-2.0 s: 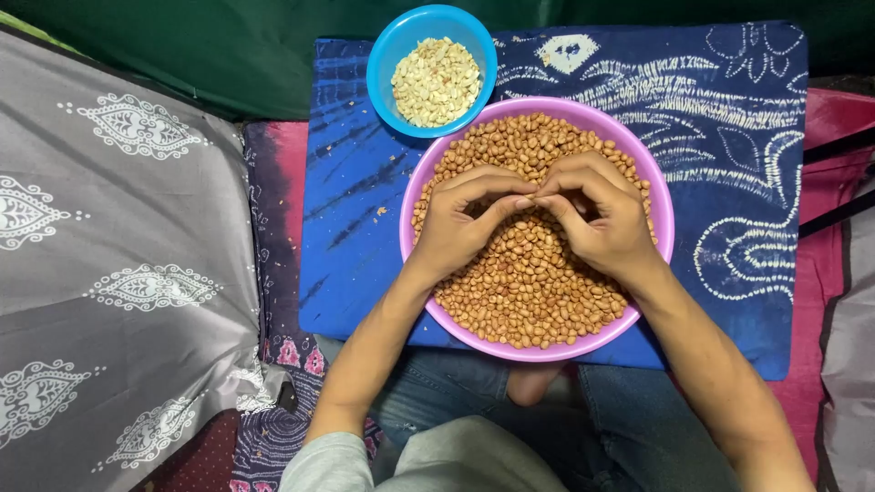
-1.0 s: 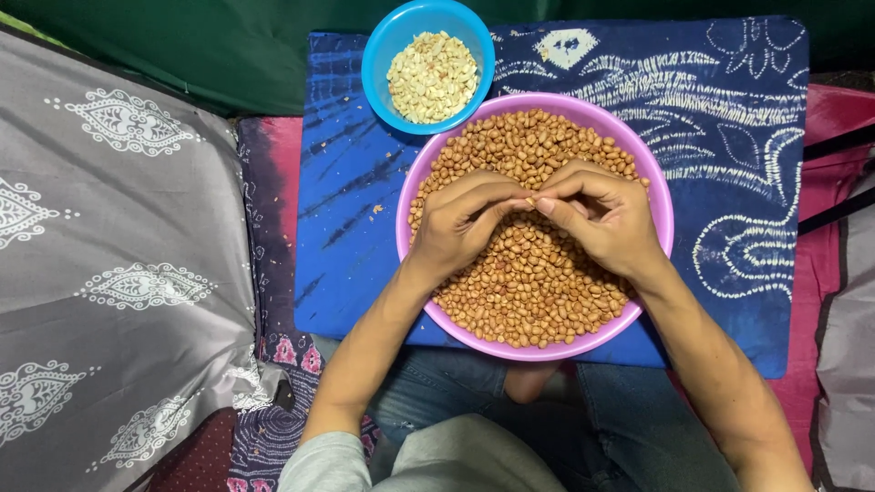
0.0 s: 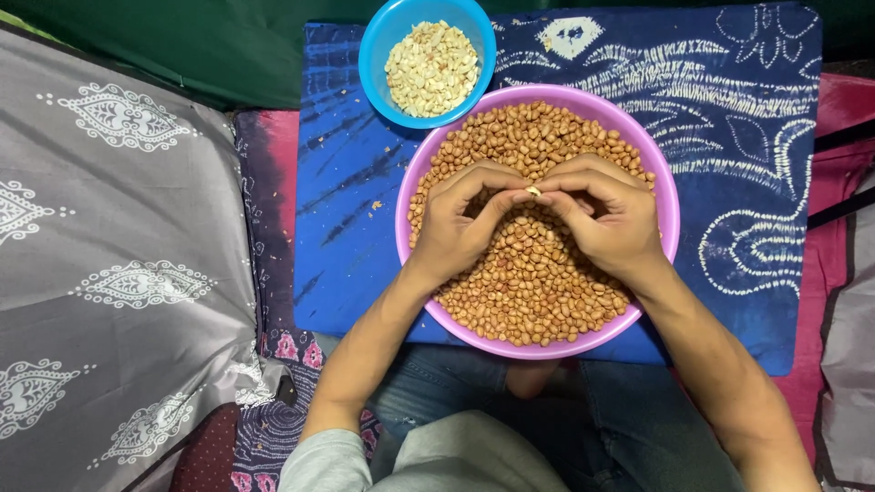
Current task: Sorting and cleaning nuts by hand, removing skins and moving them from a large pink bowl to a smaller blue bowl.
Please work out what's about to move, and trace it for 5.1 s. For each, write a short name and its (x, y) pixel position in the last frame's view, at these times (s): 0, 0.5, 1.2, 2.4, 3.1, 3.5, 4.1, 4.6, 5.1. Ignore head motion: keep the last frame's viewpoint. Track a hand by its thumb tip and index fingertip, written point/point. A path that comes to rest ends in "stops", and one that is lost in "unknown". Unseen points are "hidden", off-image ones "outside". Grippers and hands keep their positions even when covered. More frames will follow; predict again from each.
left hand: (522, 189)/(527, 185) (522, 193)/(527, 174) (519, 202)/(525, 180) (520, 199)/(514, 168) (515, 199)/(524, 190) (510, 202)/(522, 197) (520, 205)/(522, 191) (519, 203)/(525, 197) (520, 206)/(527, 197)

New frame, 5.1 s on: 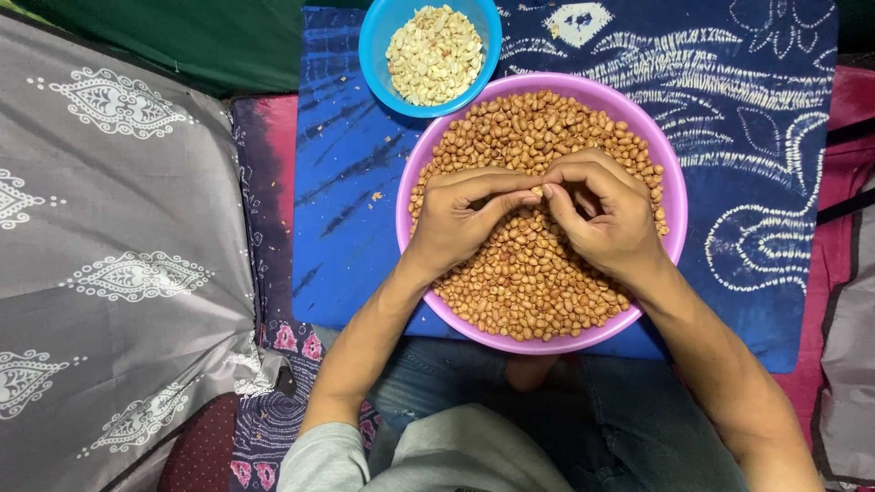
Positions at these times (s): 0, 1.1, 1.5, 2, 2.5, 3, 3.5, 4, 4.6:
left hand: (528, 195)/(536, 186) (527, 201)/(520, 134) (524, 203)/(522, 141) (524, 201)/(526, 194) (517, 192)/(522, 173) (521, 200)/(526, 158) (524, 203)/(526, 155) (523, 208)/(527, 152) (525, 204)/(530, 189)

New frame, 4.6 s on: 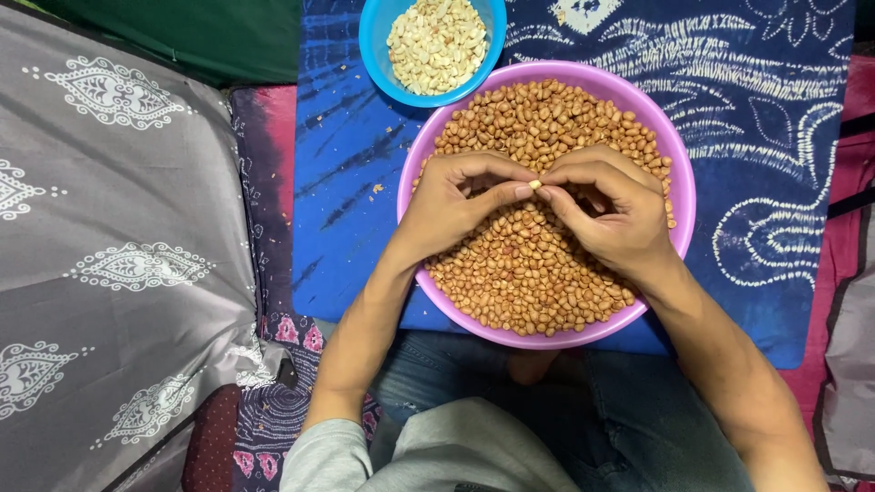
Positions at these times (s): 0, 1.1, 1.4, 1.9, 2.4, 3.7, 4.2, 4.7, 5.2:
left hand: (527, 196)/(532, 181) (526, 188)/(536, 181) (522, 189)/(533, 185) (525, 188)/(534, 182) (531, 186)/(538, 183) (530, 197)/(540, 193) stops
right hand: (543, 185)/(545, 180) (550, 179)/(549, 176) (551, 176)/(551, 174) (548, 178)/(545, 180) (546, 178)/(545, 175) (548, 192)/(552, 185) (547, 197)/(567, 143) (540, 202)/(555, 143) (545, 191)/(579, 140)

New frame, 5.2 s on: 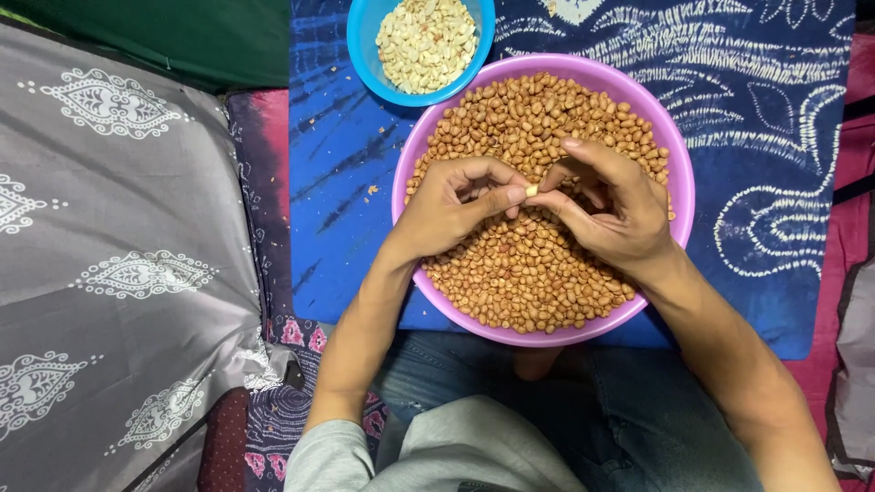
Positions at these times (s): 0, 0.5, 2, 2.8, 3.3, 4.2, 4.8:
peanut: (530, 191) (503, 175) (532, 183) hidden hidden hidden hidden
left hand: (521, 195)/(531, 192) (495, 173)/(510, 182) (518, 186)/(513, 189) (406, 113)/(420, 113) (488, 146)/(488, 123) (539, 134)/(543, 116) (527, 129)/(537, 123)
right hand: (537, 186)/(569, 133) (539, 180)/(539, 180) (539, 189)/(543, 179) (461, 87)/(448, 78) (529, 50)/(473, 74) (557, 140)/(580, 102) (548, 140)/(586, 87)

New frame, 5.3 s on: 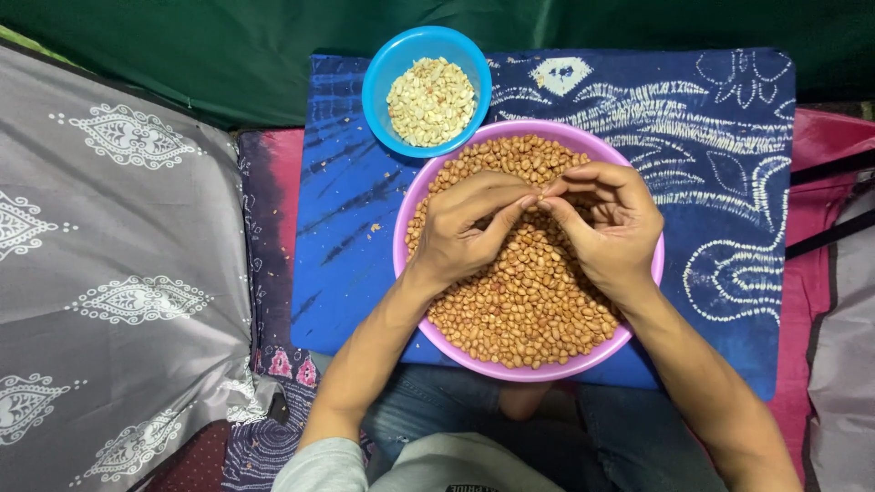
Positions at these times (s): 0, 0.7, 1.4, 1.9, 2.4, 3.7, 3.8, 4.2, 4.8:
left hand: (525, 196)/(535, 197) (541, 202)/(542, 182) (539, 203)/(543, 199) (529, 207)/(534, 203) (535, 204)/(541, 198) (542, 207)/(546, 198) (540, 206)/(545, 197) (526, 209)/(532, 195) (528, 211)/(533, 201)
right hand: (545, 200)/(576, 168) (552, 198)/(558, 187) (547, 201)/(552, 194) (548, 197)/(545, 197) (548, 198)/(574, 189) (556, 197)/(583, 180) (555, 196)/(576, 180) (552, 200)/(548, 195) (545, 210)/(548, 193)

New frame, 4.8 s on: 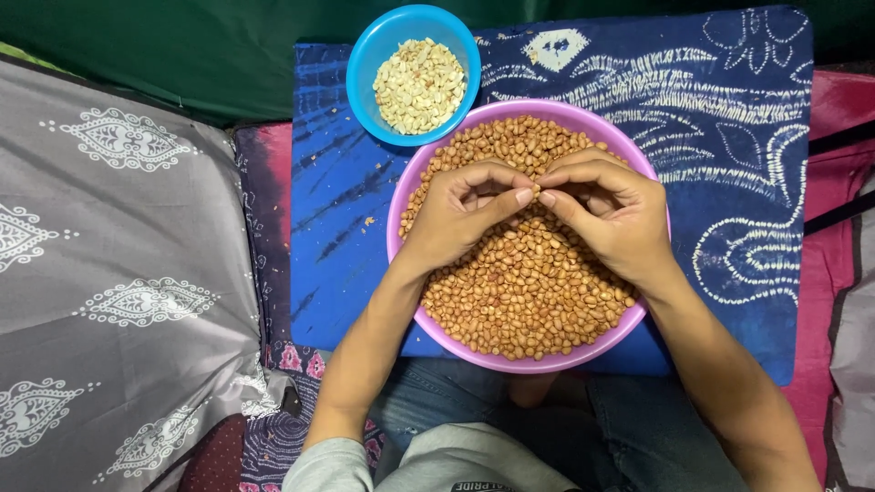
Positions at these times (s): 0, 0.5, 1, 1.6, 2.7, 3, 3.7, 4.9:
right hand: (544, 197)/(547, 179) (540, 191)/(538, 179) (542, 196)/(542, 190) (539, 197)/(544, 187) (535, 199)/(538, 190) (544, 194)/(545, 189) (535, 202)/(538, 183) (546, 200)/(583, 147)

